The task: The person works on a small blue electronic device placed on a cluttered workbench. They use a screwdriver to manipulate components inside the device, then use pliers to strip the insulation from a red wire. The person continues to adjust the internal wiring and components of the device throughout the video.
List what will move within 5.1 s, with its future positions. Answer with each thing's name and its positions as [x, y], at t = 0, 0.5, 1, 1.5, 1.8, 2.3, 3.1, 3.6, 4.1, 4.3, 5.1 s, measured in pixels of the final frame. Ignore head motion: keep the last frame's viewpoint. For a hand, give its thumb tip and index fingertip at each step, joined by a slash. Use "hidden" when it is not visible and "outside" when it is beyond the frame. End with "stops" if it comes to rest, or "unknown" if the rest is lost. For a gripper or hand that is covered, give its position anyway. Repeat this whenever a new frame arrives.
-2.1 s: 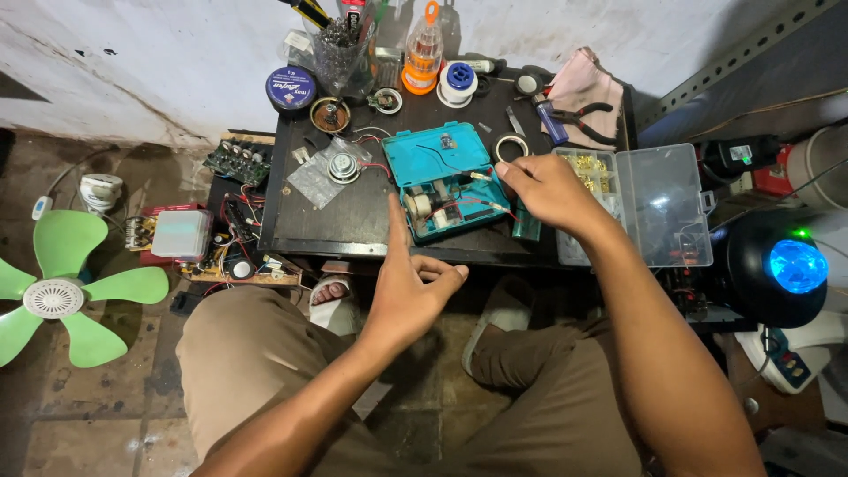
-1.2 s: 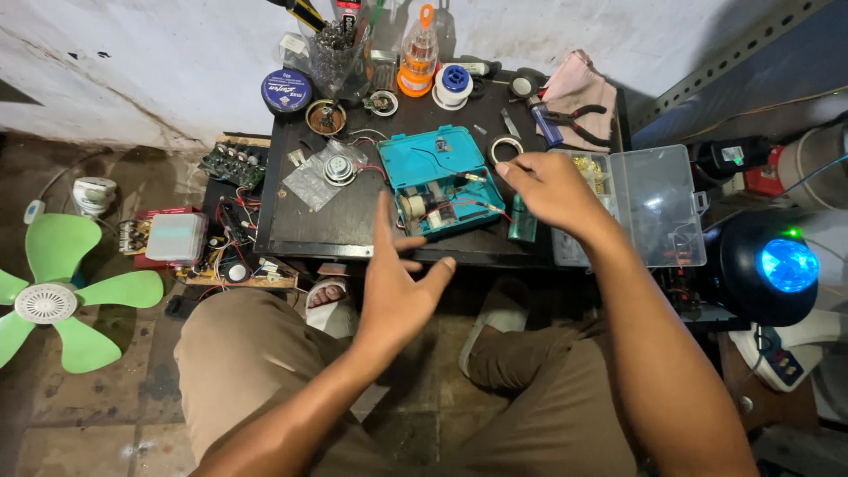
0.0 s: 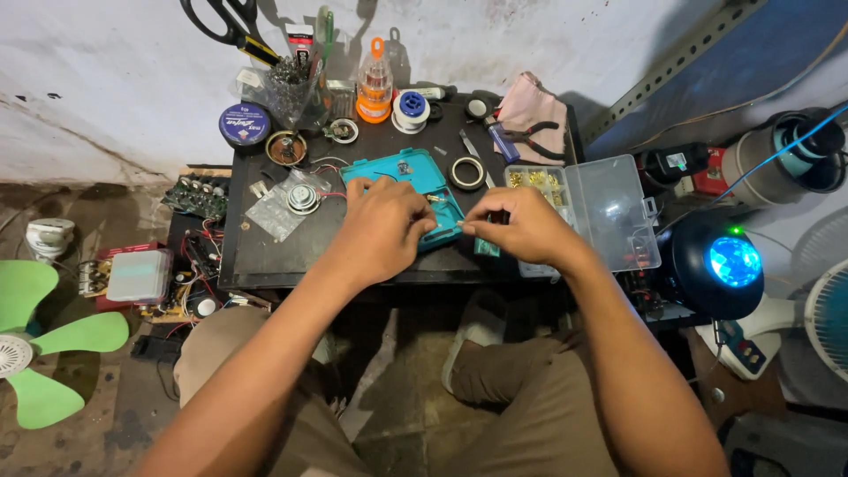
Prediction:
teal battery pack: [488, 241] [488, 241] [488, 241] [488, 241] [488, 241] [488, 241] [488, 241] [488, 241] [489, 233] [489, 234] [505, 204]
red wire with connector: [462, 225] [464, 242] [463, 240] [461, 239] [461, 239] [461, 239] [461, 239] [468, 243] [468, 243] [468, 244] [472, 228]
left hand: [427, 227]/[420, 228] [436, 220]/[429, 231] [421, 183]/[424, 176] [422, 193]/[422, 190] [424, 194]/[422, 197] [425, 191]/[420, 199] [464, 207]/[458, 196] [446, 253]/[459, 242] [443, 246]/[459, 251] [441, 242]/[462, 248] [434, 230]/[444, 229]
right hand: [467, 229]/[466, 228] [468, 245]/[465, 245] [459, 248]/[461, 243] [457, 224]/[459, 198] [447, 208]/[445, 198] [451, 206]/[448, 202] [473, 198]/[471, 193] [501, 227]/[491, 209] [488, 271]/[487, 208] [486, 269]/[488, 210] [495, 238]/[500, 177]

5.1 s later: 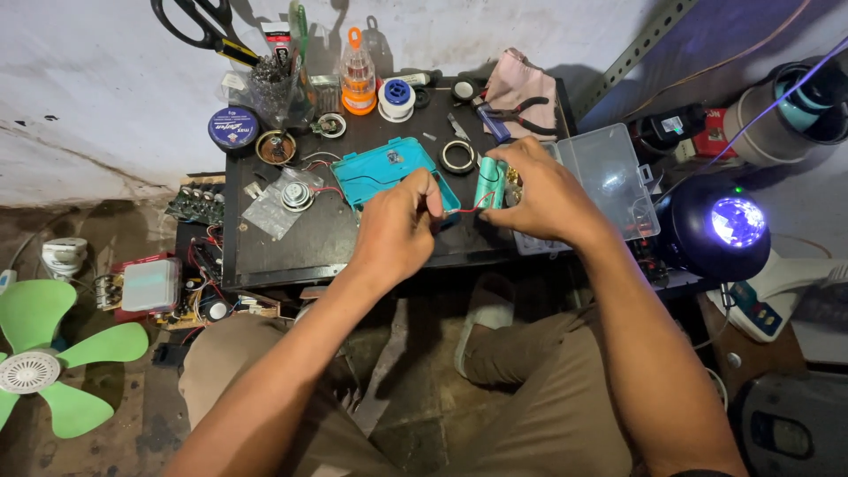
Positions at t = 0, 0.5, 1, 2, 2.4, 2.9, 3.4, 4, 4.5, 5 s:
teal battery pack: [490, 183] [492, 165] [461, 193] [462, 201] [466, 199] [478, 194] [477, 196] [487, 202] [479, 211] [479, 220]
red wire with connector: [462, 211] [458, 180] [444, 246] [450, 244] [452, 241] [479, 189] [479, 192] [481, 207] [472, 207] [473, 205]
left hand: [424, 216]/[433, 213] [435, 180]/[437, 163] [442, 163]/[437, 147] [449, 174]/[455, 160] [450, 176]/[456, 163] [468, 199]/[471, 171] [461, 188]/[465, 179] [470, 207]/[476, 197] [470, 210]/[474, 203] [470, 203]/[472, 202]
right hand: [488, 219]/[488, 158] [481, 203]/[496, 131] [467, 231]/[458, 155] [470, 233]/[460, 163] [472, 230]/[463, 163] [468, 220]/[478, 168] [469, 225]/[477, 167] [485, 234]/[485, 177] [470, 242]/[477, 190] [492, 230]/[480, 184]

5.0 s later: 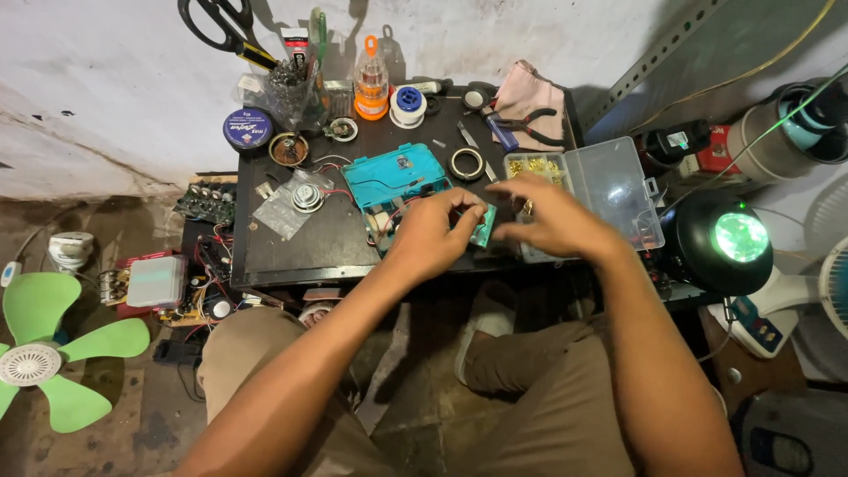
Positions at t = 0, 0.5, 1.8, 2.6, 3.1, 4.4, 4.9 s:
red wire with connector: [481, 212] [502, 199] [504, 197] [510, 198] [509, 198] [505, 211] [508, 216]
left hand: [479, 210]/[481, 209] [495, 203]/[499, 205] [497, 209]/[503, 202] [498, 204]/[502, 201] [500, 209]/[506, 202] [493, 226]/[497, 214] [487, 226]/[494, 221]
right hand: [499, 237]/[489, 192] [506, 200]/[495, 192] [511, 199]/[508, 197] [520, 197]/[517, 194] [520, 196]/[518, 190] [520, 205]/[515, 204] [526, 204]/[519, 214]

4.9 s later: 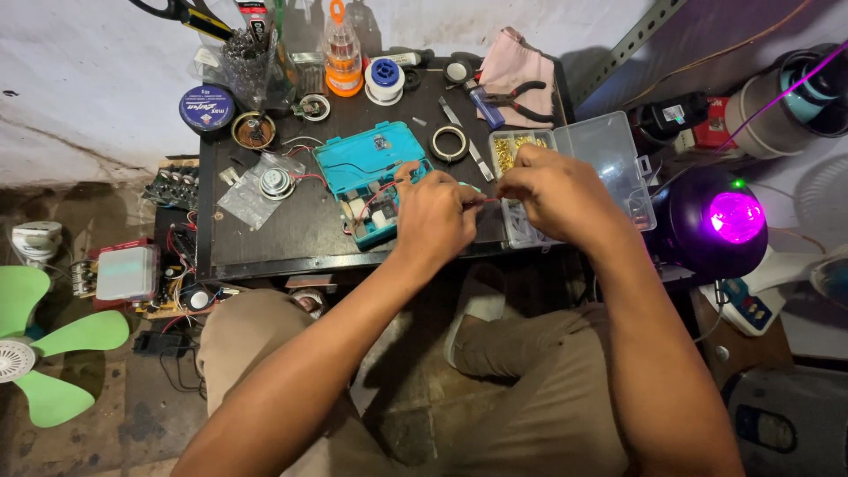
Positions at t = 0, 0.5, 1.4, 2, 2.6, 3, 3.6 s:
left hand: [471, 209]/[478, 204] [472, 205]/[479, 205] [474, 206]/[479, 198] [472, 207]/[477, 190] [370, 179]/[373, 159] [340, 187]/[340, 188] [350, 202]/[305, 231]
right hand: [511, 186]/[503, 196] [512, 184]/[501, 195] [510, 181]/[504, 192] [518, 183]/[489, 173] [525, 148]/[501, 134] [500, 136]/[473, 123] [421, 150]/[417, 139]

